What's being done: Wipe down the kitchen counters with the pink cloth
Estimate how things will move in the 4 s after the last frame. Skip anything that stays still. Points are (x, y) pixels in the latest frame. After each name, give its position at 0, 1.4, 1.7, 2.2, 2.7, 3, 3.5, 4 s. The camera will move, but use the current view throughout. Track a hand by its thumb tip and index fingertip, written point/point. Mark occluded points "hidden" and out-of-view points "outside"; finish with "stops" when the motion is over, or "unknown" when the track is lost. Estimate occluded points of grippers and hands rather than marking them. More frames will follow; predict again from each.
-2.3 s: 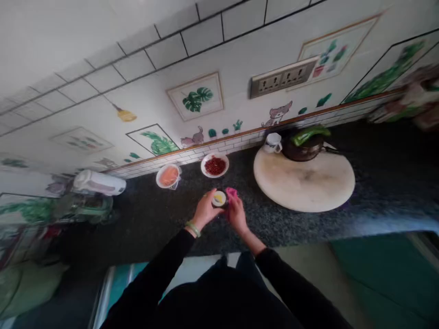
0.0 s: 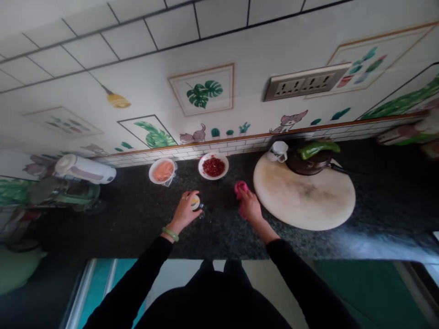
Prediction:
pink cloth: (241, 190) (243, 160) (244, 160) (244, 159) (241, 160) (240, 158) (225, 162) (217, 166)
white bowl of chopped red chili: (213, 166) (213, 166) (213, 167) (209, 183) stops
thin red and cream stick utensil: hidden hidden (199, 180) (199, 180) (209, 158) (207, 160) (186, 166) (180, 167)
left hand: (199, 211)/(199, 193) (192, 180)/(191, 178) (204, 169)/(203, 166) (199, 184)/(201, 182) (199, 162)/(203, 160) (194, 166)/(196, 167) (179, 176)/(179, 179) (173, 178)/(173, 180)
right hand: (243, 203)/(238, 190) (239, 169)/(242, 161) (238, 164)/(244, 158) (241, 164)/(244, 158) (239, 165)/(243, 158) (238, 161)/(239, 157) (226, 165)/(220, 164) (222, 168)/(217, 166)

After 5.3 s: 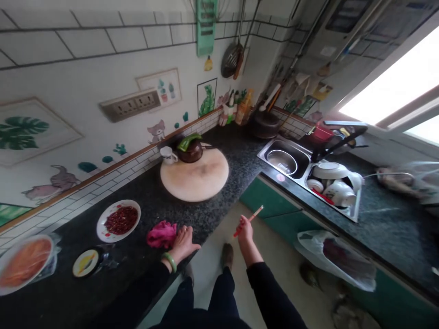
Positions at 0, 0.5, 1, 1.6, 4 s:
thin red and cream stick utensil: (249, 220) (240, 202) (237, 204) (254, 216) hidden
kitchen drawer: hidden hidden (228, 218) (240, 218) hidden
left hand: (197, 248)/(194, 233) (199, 252)/(196, 232) (201, 252)/(198, 233) (200, 251)/(197, 233) (197, 248)/(197, 246)
right hand: (240, 212)/(241, 217) (232, 195)/(231, 195) (232, 200)/(233, 201) (247, 211)/(248, 216) (187, 242)/(183, 233)

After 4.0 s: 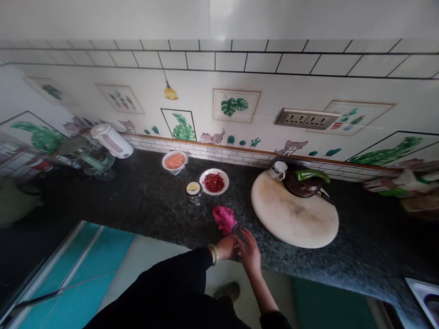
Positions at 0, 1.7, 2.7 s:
pink cloth: (224, 218) (246, 174) (248, 173)
left hand: (239, 253)/(239, 251) (188, 226)/(188, 208) (189, 226)/(190, 204)
right hand: (240, 239)/(241, 230) (243, 183)/(246, 172) (248, 178)/(250, 171)

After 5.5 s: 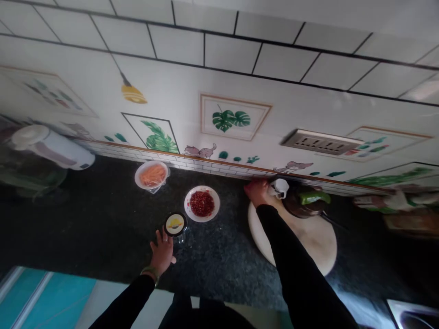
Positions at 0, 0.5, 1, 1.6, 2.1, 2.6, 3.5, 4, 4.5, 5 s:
pink cloth: (252, 186) (253, 187) (251, 191) (238, 184) (247, 182) (232, 205) (234, 213) (239, 245) (237, 209) (225, 235)
right hand: (246, 187)/(254, 182) (249, 186)/(253, 183) (250, 188)/(252, 182) (240, 190)/(242, 180) (248, 191)/(246, 184) (237, 205)/(237, 201) (239, 218)/(234, 208) (241, 257)/(244, 242) (236, 216)/(238, 206) (228, 242)/(223, 233)

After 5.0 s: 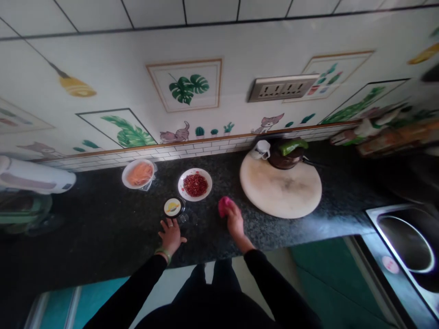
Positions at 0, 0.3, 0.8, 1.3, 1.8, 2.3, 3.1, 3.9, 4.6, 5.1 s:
pink cloth: (224, 206) (268, 220) (206, 221) (256, 219) (246, 212) (245, 204) (238, 220) (244, 209) (231, 178) (216, 226)
left hand: (183, 238)/(175, 218) (184, 236)/(175, 215) (186, 237)/(175, 215) (187, 239)/(176, 215) (185, 237)/(175, 215) (188, 237)/(175, 214) (187, 237)/(175, 214) (187, 240)/(176, 217) (187, 242)/(176, 217) (190, 219)/(170, 205)
right hand: (228, 211)/(222, 205) (269, 229)/(267, 219) (215, 228)/(209, 220) (245, 220)/(243, 212) (261, 212)/(259, 210) (243, 213)/(247, 208) (239, 227)/(237, 219) (244, 212)/(242, 205) (232, 184)/(229, 179) (223, 225)/(219, 220)

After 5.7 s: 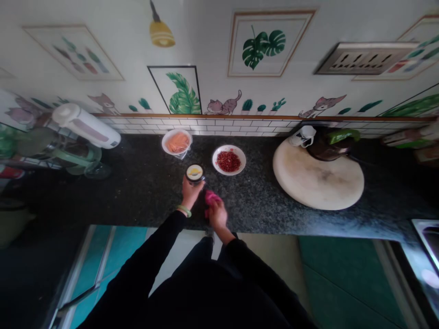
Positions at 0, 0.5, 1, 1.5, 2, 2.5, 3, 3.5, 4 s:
pink cloth: (211, 200) (251, 210) (245, 195) (239, 180) (261, 195) (253, 145) (261, 193) (225, 171) (262, 147)
glass jar with yellow-and-white lid: (195, 175) (175, 171) stops
white bowl of chopped red chili: (229, 160) (229, 160) (229, 160) (229, 160) (229, 159) (219, 171) (210, 189) (210, 186) (218, 186)
left hand: (203, 181)/(194, 174) (185, 178)/(175, 173) (191, 185)/(183, 185) (203, 181)/(200, 182) (226, 168)/(221, 164) (215, 182)/(210, 180) (205, 199)/(200, 198) (199, 195)/(196, 193) (208, 193)/(205, 191)
right hand: (213, 207)/(211, 199) (250, 217)/(250, 212) unknown

